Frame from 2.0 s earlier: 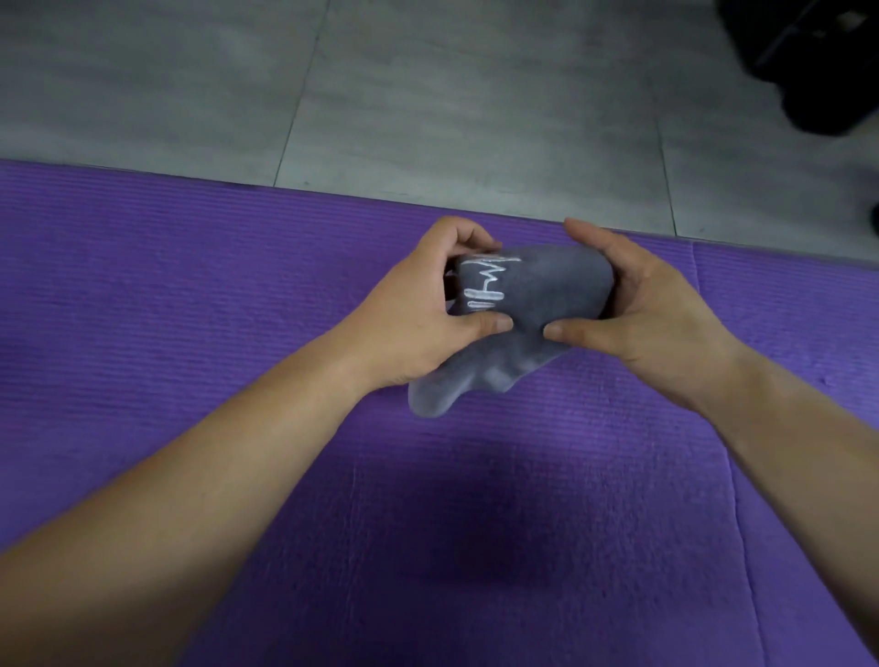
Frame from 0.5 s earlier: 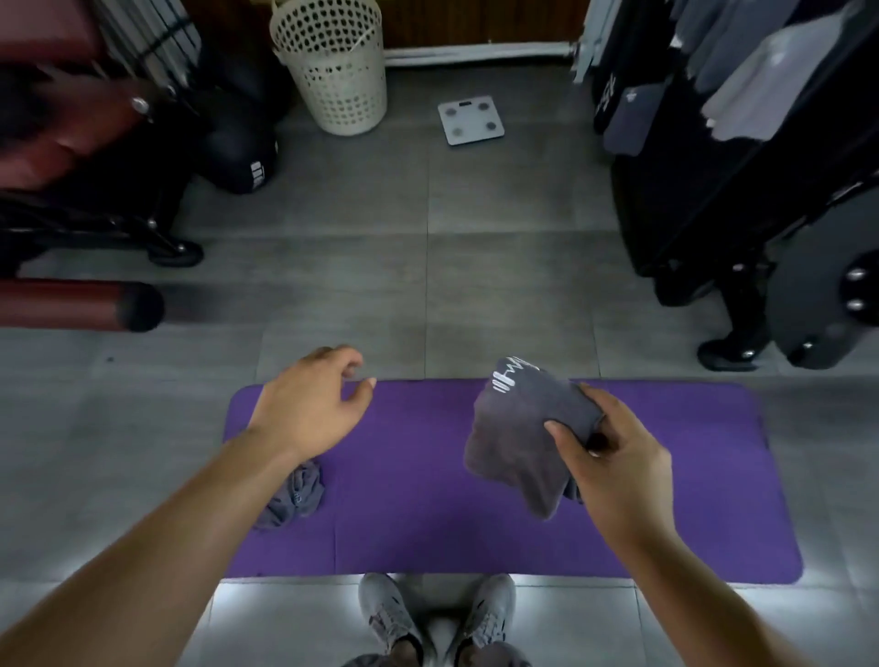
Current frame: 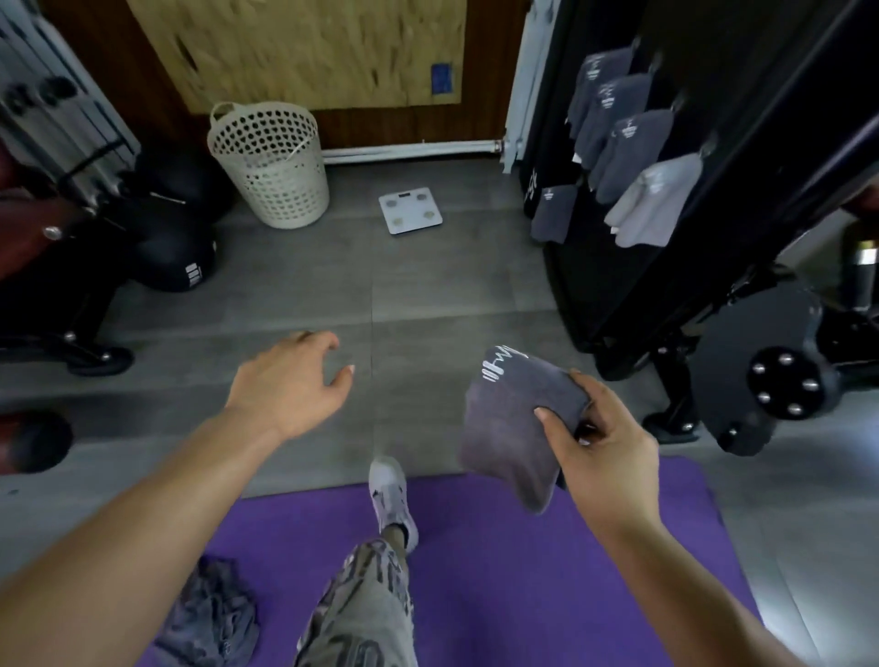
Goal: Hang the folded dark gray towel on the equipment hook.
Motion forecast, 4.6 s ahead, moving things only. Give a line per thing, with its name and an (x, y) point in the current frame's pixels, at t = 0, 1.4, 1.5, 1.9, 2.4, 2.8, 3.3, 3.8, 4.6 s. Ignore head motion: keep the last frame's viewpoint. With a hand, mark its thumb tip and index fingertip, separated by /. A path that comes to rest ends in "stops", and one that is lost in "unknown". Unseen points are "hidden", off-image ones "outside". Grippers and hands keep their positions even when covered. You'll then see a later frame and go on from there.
dark gray towel with white logo: (519, 424) outside outside outside outside outside outside outside outside
left hand: (353, 365)/(338, 344) outside outside outside outside outside outside outside outside
right hand: (541, 416)/(561, 380) outside outside outside outside outside outside outside outside

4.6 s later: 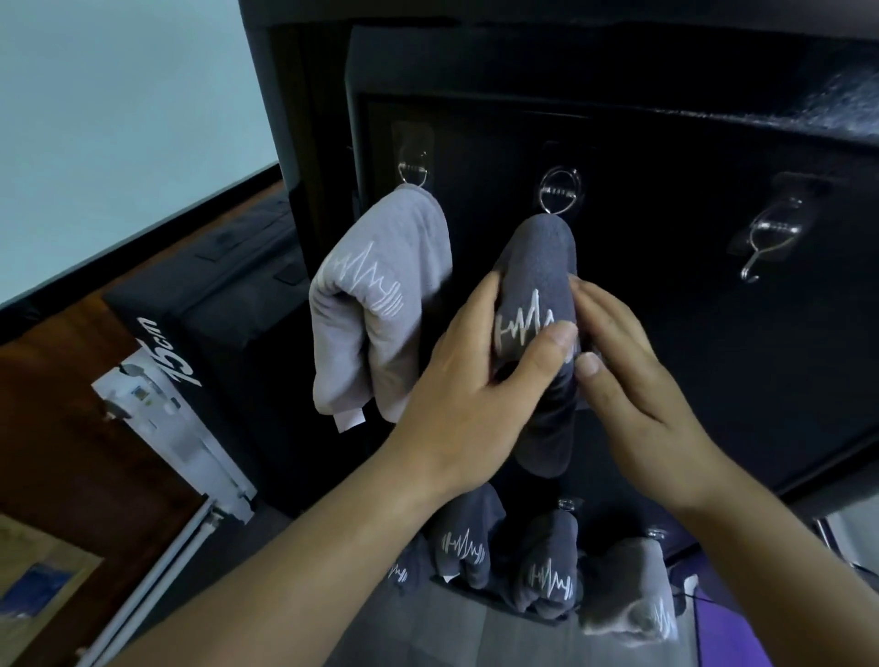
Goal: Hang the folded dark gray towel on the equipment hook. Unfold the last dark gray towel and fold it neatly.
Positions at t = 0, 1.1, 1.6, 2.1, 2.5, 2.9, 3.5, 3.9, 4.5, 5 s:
left hand: (568, 320)/(529, 266) outside outside unknown
right hand: (577, 354)/(563, 289) outside outside unknown

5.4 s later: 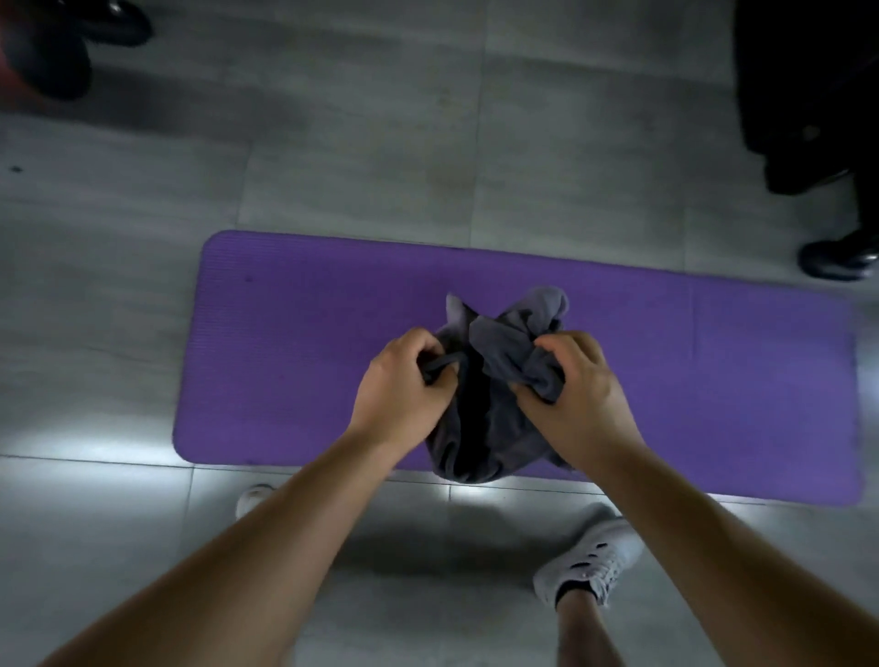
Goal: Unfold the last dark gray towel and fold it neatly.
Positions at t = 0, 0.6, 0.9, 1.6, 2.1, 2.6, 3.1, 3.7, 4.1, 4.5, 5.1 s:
dark gray towel with CHARS lettering: (497, 385) (643, 385) (611, 387) (597, 391) (578, 378) (560, 419) (540, 415) (521, 410) (523, 406) (522, 401) (502, 389)
left hand: (450, 368)/(441, 367) (609, 375)/(606, 376) (557, 399)/(556, 397) (515, 395)/(509, 391) (462, 400)/(453, 387) (502, 399)/(487, 396) (463, 441)/(460, 438) (438, 447)/(437, 445) (412, 441)/(413, 441) (426, 439)/(422, 446) (397, 432)/(396, 429)
right hand: (518, 389)/(535, 350) (669, 391)/(680, 370) (638, 393)/(648, 393) (585, 334)/(598, 337) (562, 277)/(567, 283) (491, 387)/(491, 397) (434, 375)/(435, 363) (436, 360)/(442, 360) (472, 316)/(461, 318) (467, 323)/(475, 318) (445, 287)/(456, 300)

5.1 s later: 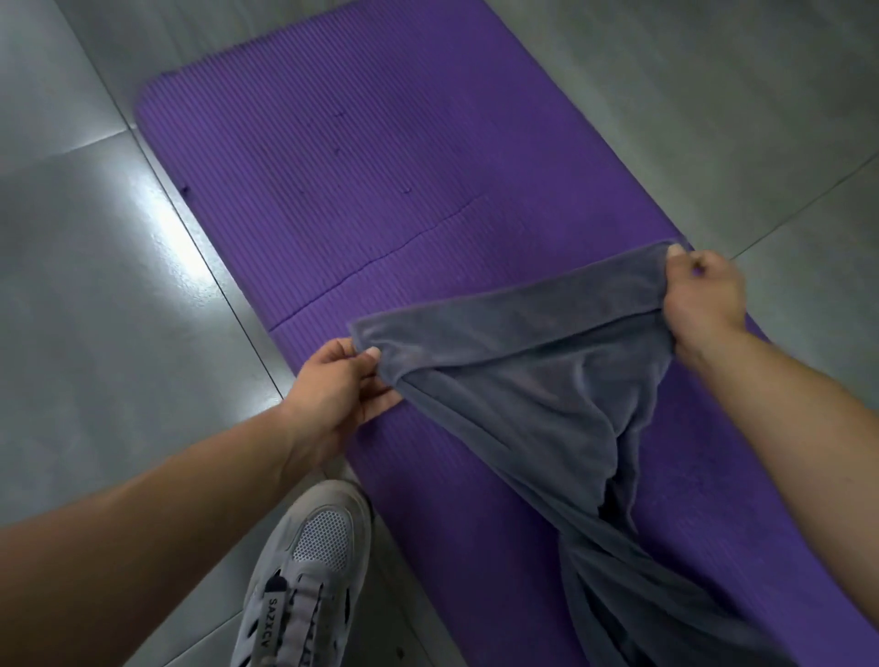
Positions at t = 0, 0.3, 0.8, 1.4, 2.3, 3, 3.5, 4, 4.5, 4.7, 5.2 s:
dark gray towel with CHARS lettering: (584, 481) (564, 413) (553, 353) (570, 381) (586, 391) (596, 395) (591, 385) (578, 367) (618, 399) (652, 424) (683, 475)
left hand: (379, 355)/(383, 348) (330, 283)/(340, 283) (391, 282)/(338, 241) (496, 382)/(494, 381) (480, 395)/(475, 384) (592, 363)/(582, 345) (701, 346)/(699, 349) (654, 314)/(650, 315) (832, 441)/(854, 409) (823, 456)/(815, 446) (758, 444)/(763, 431)
right hand: (676, 243)/(671, 277) (637, 191)/(629, 198) (572, 192)/(579, 195) (601, 362)/(603, 374) (636, 361)/(610, 374) (719, 368)/(721, 357) (699, 392)/(702, 405) (791, 477)/(747, 481) (852, 468)/(797, 445) (876, 512)/(841, 499) outside

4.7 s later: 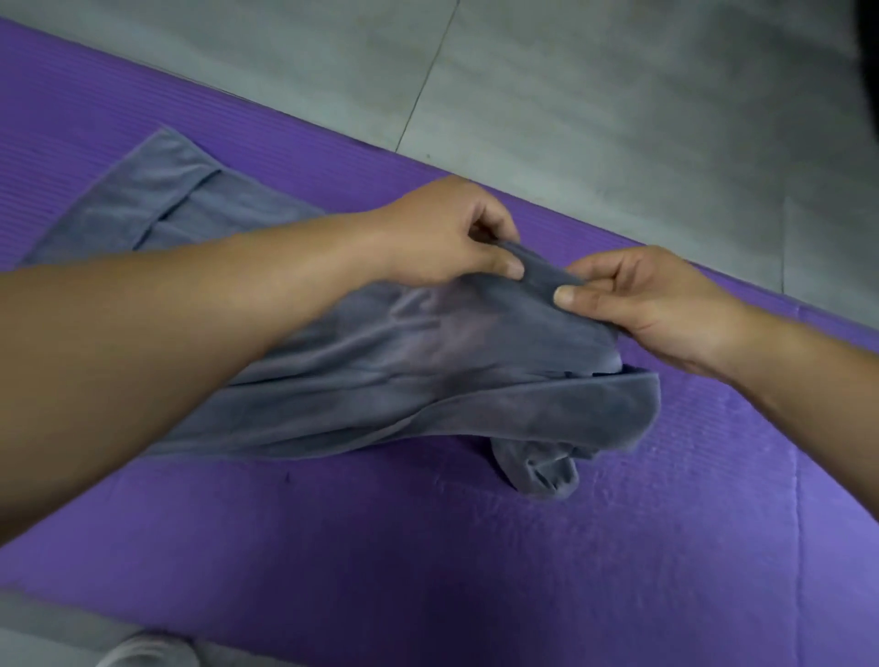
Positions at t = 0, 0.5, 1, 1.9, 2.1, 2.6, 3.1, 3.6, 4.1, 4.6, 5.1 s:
dark gray towel with CHARS lettering: (364, 351) (408, 381) (491, 398) (544, 412) (557, 423) (566, 414) (586, 421) (593, 412) (557, 363) (543, 383) (538, 393)
left hand: (516, 269)/(511, 264) (481, 293)/(474, 279) (704, 367)/(669, 341) (659, 314)/(643, 306) (786, 370)/(757, 352) (729, 308)/(691, 315) (725, 309)/(714, 320) (707, 287)/(697, 290) (701, 390)/(681, 357) (691, 432)/(664, 376) (681, 438)/(666, 378)
right hand: (557, 295)/(544, 299) (677, 344)/(658, 349) (699, 374)/(717, 350) (852, 397)/(831, 395) (816, 392)/(839, 378) outside/(849, 430) outside/(861, 429) outside (812, 411)/(837, 411) (742, 476)/(772, 482) (788, 601)/(800, 594)

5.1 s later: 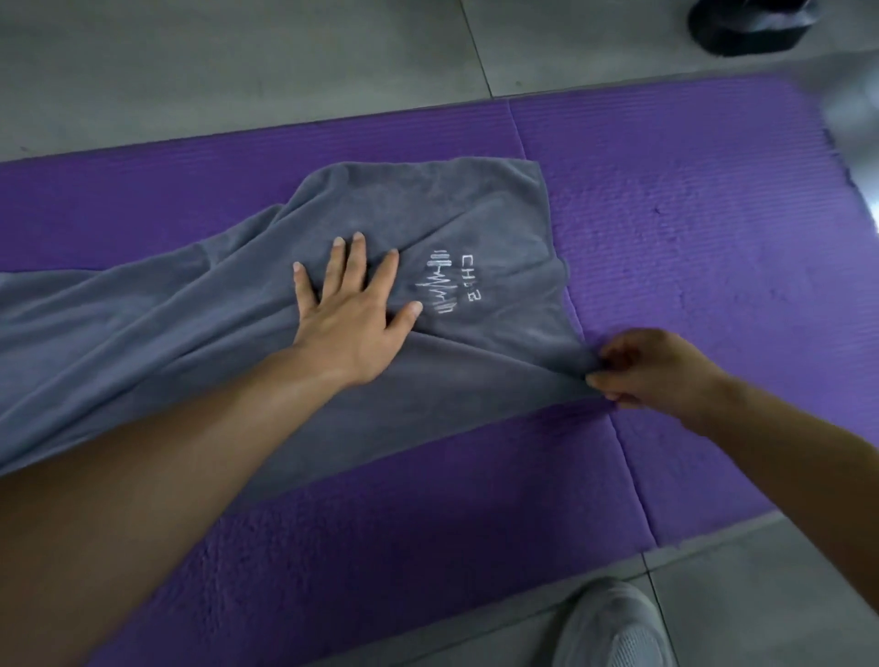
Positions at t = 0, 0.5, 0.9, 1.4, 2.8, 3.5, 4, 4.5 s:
dark gray towel with CHARS lettering: (247, 337) (247, 322) (287, 379) (282, 365) (247, 375) (114, 413) (81, 406) (19, 438)
left hand: (416, 299)/(389, 247) (380, 248)/(348, 199) (333, 200)/(325, 197) (311, 188)/(308, 179) (205, 198)/(187, 213) outside outside outside
right hand: (588, 384)/(596, 372) (547, 183)/(562, 206) (516, 130)/(527, 145) (552, 149)/(532, 125) (420, 185)/(440, 147) (111, 330)/(144, 277) (105, 316)/(128, 254) outside

